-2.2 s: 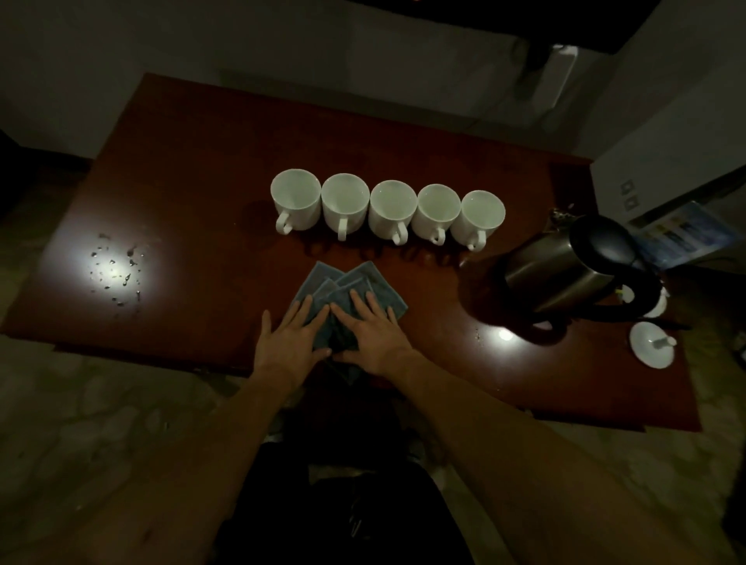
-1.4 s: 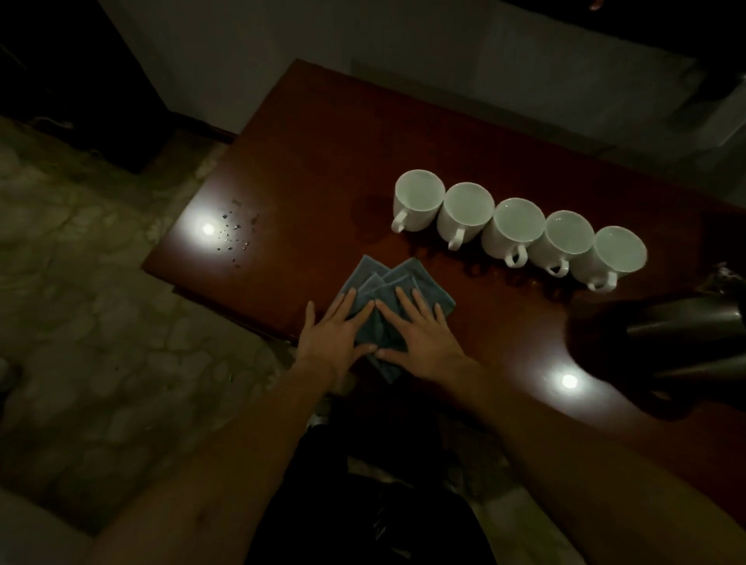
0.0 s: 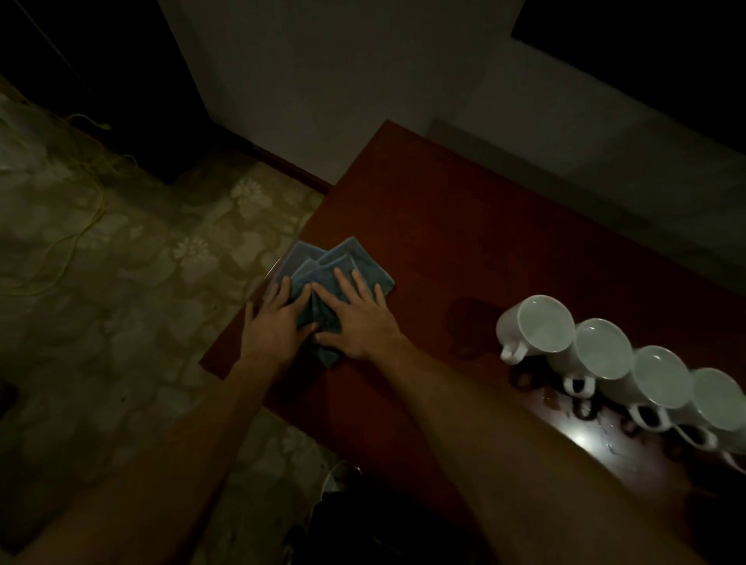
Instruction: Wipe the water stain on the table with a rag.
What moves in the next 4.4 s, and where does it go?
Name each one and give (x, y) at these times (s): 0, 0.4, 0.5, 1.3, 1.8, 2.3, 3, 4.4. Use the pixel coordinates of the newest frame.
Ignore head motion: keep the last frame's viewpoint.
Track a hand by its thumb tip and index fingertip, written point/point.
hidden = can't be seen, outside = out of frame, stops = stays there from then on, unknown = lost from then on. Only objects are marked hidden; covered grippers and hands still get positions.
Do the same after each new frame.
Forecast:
blue-grey folded rag: (329, 287) (408, 394) (430, 414) outside outside outside (537, 449) (389, 207)
left hand: (315, 321)/(305, 282) (396, 431)/(385, 381) (428, 458)/(414, 403) outside outside outside (522, 501)/(514, 440) (369, 235)/(371, 198)
right hand: (313, 336)/(315, 281) (388, 458)/(394, 388) (424, 484)/(426, 414) outside outside outside (516, 515)/(523, 444) (366, 246)/(379, 202)

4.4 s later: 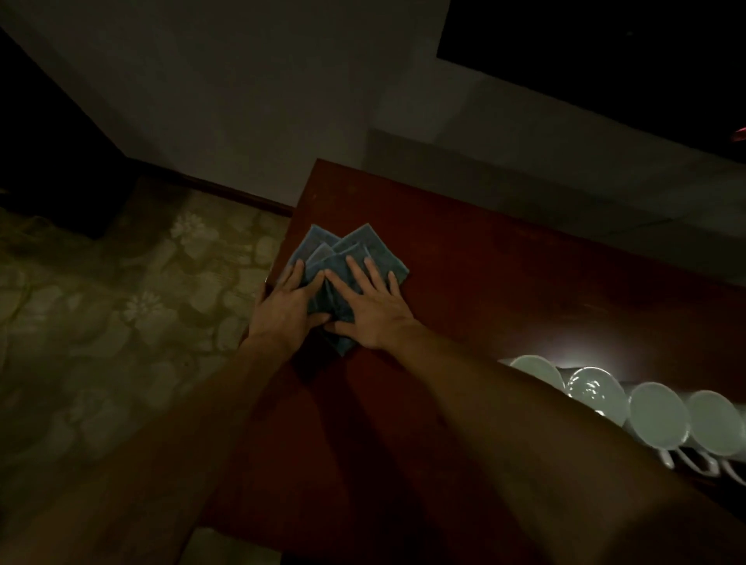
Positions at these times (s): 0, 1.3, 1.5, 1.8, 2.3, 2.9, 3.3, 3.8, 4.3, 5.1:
blue-grey folded rag: (340, 273) (576, 252) (627, 270) (699, 295) outside outside (629, 279) (474, 240) (428, 233) (396, 274)
left hand: (326, 311)/(319, 266) (570, 279)/(567, 240) (620, 295)/(618, 254) (684, 316)/(684, 274) outside (727, 343)/(727, 302) (603, 303)/(605, 260) (457, 270)/(456, 227) (407, 262)/(407, 219) (377, 307)/(380, 262)
right hand: (326, 325)/(329, 268) (568, 287)/(574, 242) (618, 302)/(626, 258) (681, 322)/(693, 279) outside (708, 351)/(732, 307) (594, 315)/(609, 265) (453, 283)/(461, 231) (404, 277)/(413, 224) (370, 322)/(386, 266)

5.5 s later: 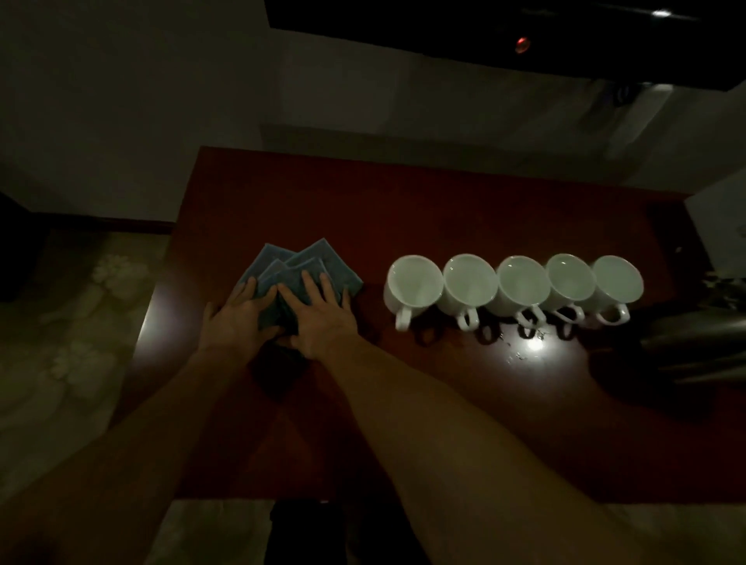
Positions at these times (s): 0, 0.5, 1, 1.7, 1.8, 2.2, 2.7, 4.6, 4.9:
blue-grey folded rag: (294, 289) (331, 357) (334, 359) (596, 419) (632, 423) (731, 445) outside (741, 438) (741, 438)
steel kettle with black lid and handle: (697, 347) (697, 347) (697, 347) (697, 347) (697, 347) (697, 347) (697, 347) (664, 318) (684, 313)
left hand: (280, 329)/(274, 285) (310, 396)/(296, 348) (311, 399)/(298, 349) (545, 452)/(512, 400) (581, 450)/(552, 396) (627, 467)/(595, 378) (611, 468)/(582, 375) outside outside
right hand: (280, 343)/(284, 285) (316, 411)/(310, 345) (320, 417)/(313, 350) (547, 470)/(527, 402) (583, 466)/(567, 400) (670, 478)/(661, 410) (696, 486)/(689, 417) unknown

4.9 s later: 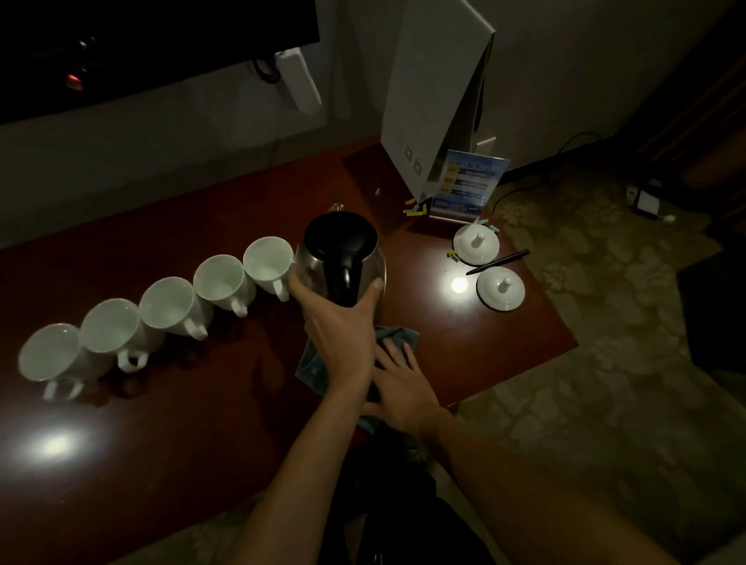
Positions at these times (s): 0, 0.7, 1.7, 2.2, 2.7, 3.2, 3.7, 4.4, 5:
blue-grey folded rag: (356, 370) (354, 360) (380, 338) hidden hidden hidden hidden (331, 192) (335, 198)
steel kettle with black lid and handle: (340, 262) (303, 146) (303, 54) hidden hidden hidden hidden (302, 27) (310, 38)
left hand: (384, 280)/(309, 259) (288, 125)/(251, 100) outside/(256, 10) unknown
right hand: (348, 405)/(350, 352) (349, 406)/(349, 345) (365, 379)/(380, 323) unknown

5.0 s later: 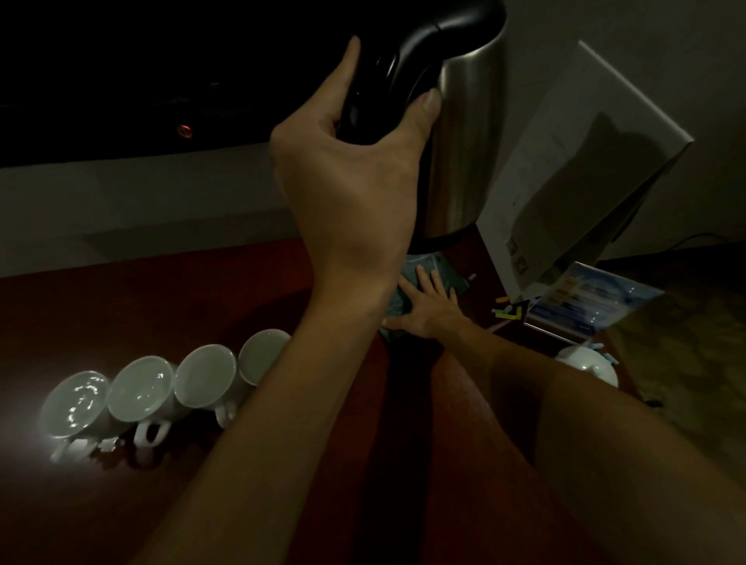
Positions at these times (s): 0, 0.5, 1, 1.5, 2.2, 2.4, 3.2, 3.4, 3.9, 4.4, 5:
blue-grey folded rag: (417, 288) (418, 302) (428, 299) (433, 324) (361, 544) (359, 549) (354, 534) (341, 532) (93, 562) outside outside
steel kettle with black lid and handle: (437, 122) (437, 127) (446, 136) (460, 181) (487, 394) (487, 391) (497, 406) stops
left hand: (421, 97)/(361, 65) (434, 104)/(368, 64) (444, 125)/(378, 80) (452, 194)/(382, 135) (486, 453)/(434, 382) (503, 446)/(457, 382) outside/(341, 512) outside/(319, 509) outside/(73, 553) outside outside
right hand: (379, 320)/(399, 271) (381, 332)/(401, 284) (380, 329)/(401, 283) (387, 355)/(408, 304) outside/(361, 533) outside/(367, 529) outside/(352, 536) outside/(328, 514) outside/(78, 554) outside outside

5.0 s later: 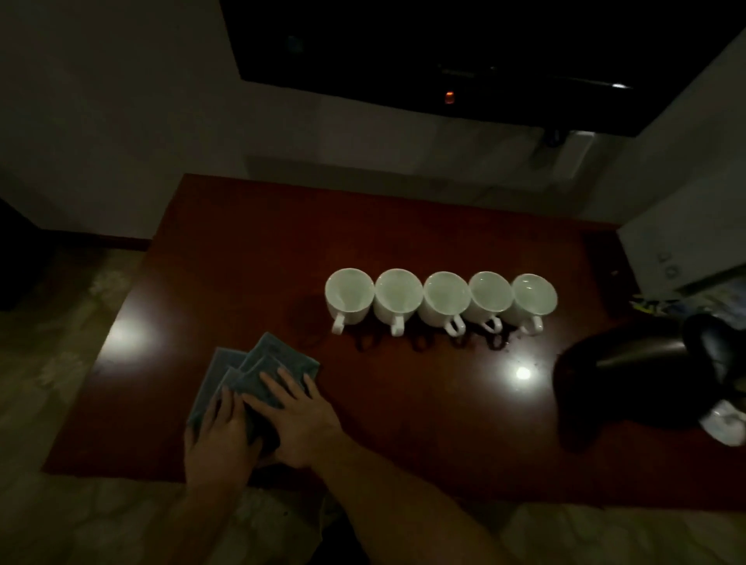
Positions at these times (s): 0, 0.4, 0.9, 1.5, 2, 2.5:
blue-grey folded rag: (252, 390) (421, 422) (630, 458) (694, 472) (702, 489) (702, 489)
steel kettle with black lid and handle: (655, 373) (655, 373) (655, 373) (655, 373) (667, 354) (601, 367)
left hand: (264, 425)/(238, 382) (426, 505)/(393, 446) (663, 506)/(612, 452) (683, 504)/(663, 464) (616, 408)/(604, 377) (565, 409)/(557, 375)
right hand: (253, 458)/(245, 391) (424, 490)/(413, 421) (636, 519)/(609, 450) (704, 526)/(669, 455) (669, 395)/outside (687, 438)/(674, 355)

